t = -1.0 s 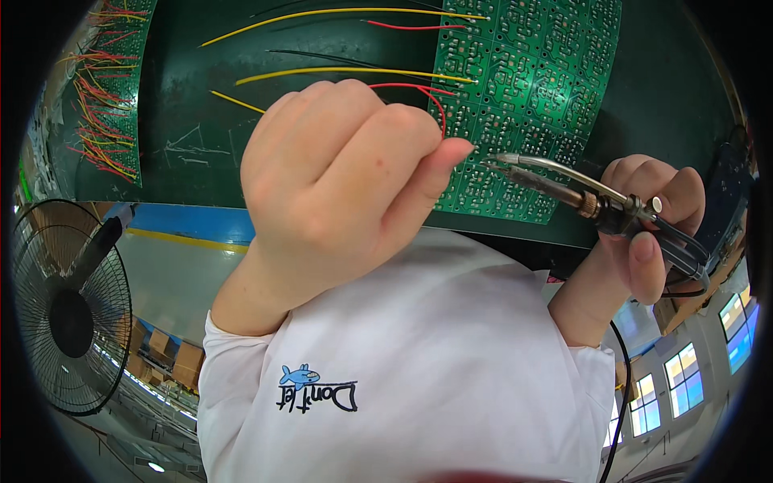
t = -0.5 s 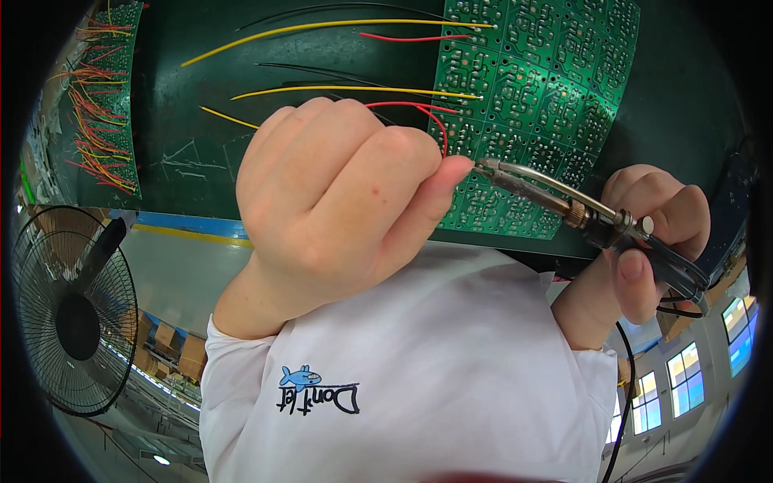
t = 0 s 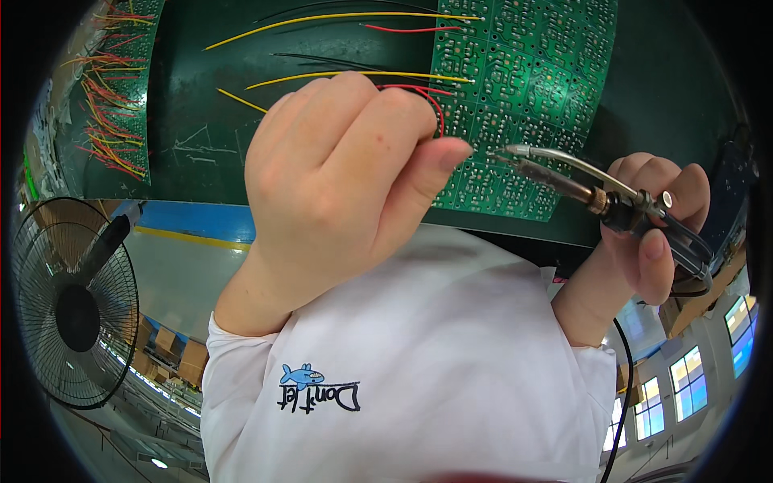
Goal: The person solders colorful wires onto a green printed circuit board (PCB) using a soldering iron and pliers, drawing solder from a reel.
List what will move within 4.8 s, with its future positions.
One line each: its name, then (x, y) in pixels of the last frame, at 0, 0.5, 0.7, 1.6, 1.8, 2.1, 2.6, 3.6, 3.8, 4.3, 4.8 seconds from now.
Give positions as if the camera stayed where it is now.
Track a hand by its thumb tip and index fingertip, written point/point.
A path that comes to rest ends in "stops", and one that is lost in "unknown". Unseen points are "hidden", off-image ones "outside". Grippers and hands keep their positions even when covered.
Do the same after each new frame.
soldering iron with solder feed tube: (618, 210) (634, 183) (633, 178) (625, 172) (623, 171) (606, 209) (541, 172) (588, 173) (598, 164) (531, 173) (524, 171)
green circuit board panel: (519, 103) (470, 93) (478, 59) stops
short red wire: (435, 104) (391, 15) stops
yellow wire: hidden hidden hidden (270, 211) (255, 152) (303, 123) (290, 106) (283, 92) (280, 104) (290, 103) (287, 104)
left hand: (445, 132)/(403, 130) (176, 89)/(207, 46) (101, 130)/(67, 105) (250, 138)/(280, 124) (285, 117)/(285, 80) (314, 110)/(323, 113) (341, 119)/(346, 106) (336, 113)/(344, 106) (331, 113)/(343, 108) (333, 115)/(352, 106) (329, 114)/(348, 104)
right hand: (648, 251)/(664, 213) (665, 222)/(668, 206) (662, 209)/(664, 191) (653, 201)/(660, 186) (652, 199)/(660, 185) (632, 243)/(649, 218) (571, 214)/(607, 181) (623, 209)/(638, 178) (633, 204)/(642, 184) (558, 200)/(601, 190) (550, 205)/(592, 184)

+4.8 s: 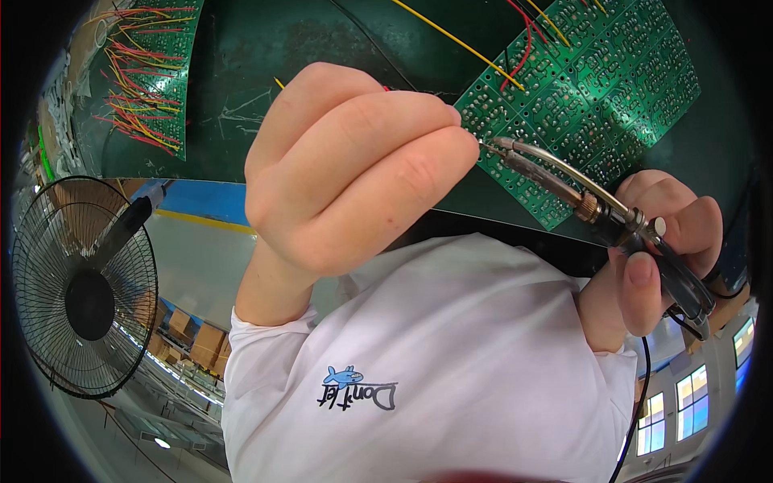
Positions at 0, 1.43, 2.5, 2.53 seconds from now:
soldering iron with solder feed tube: (609, 222) (707, 215) stops
yellow wire: (380, 122) (445, 199) stops
right hand: (631, 263)/(661, 241) (725, 237)/(721, 235) stops

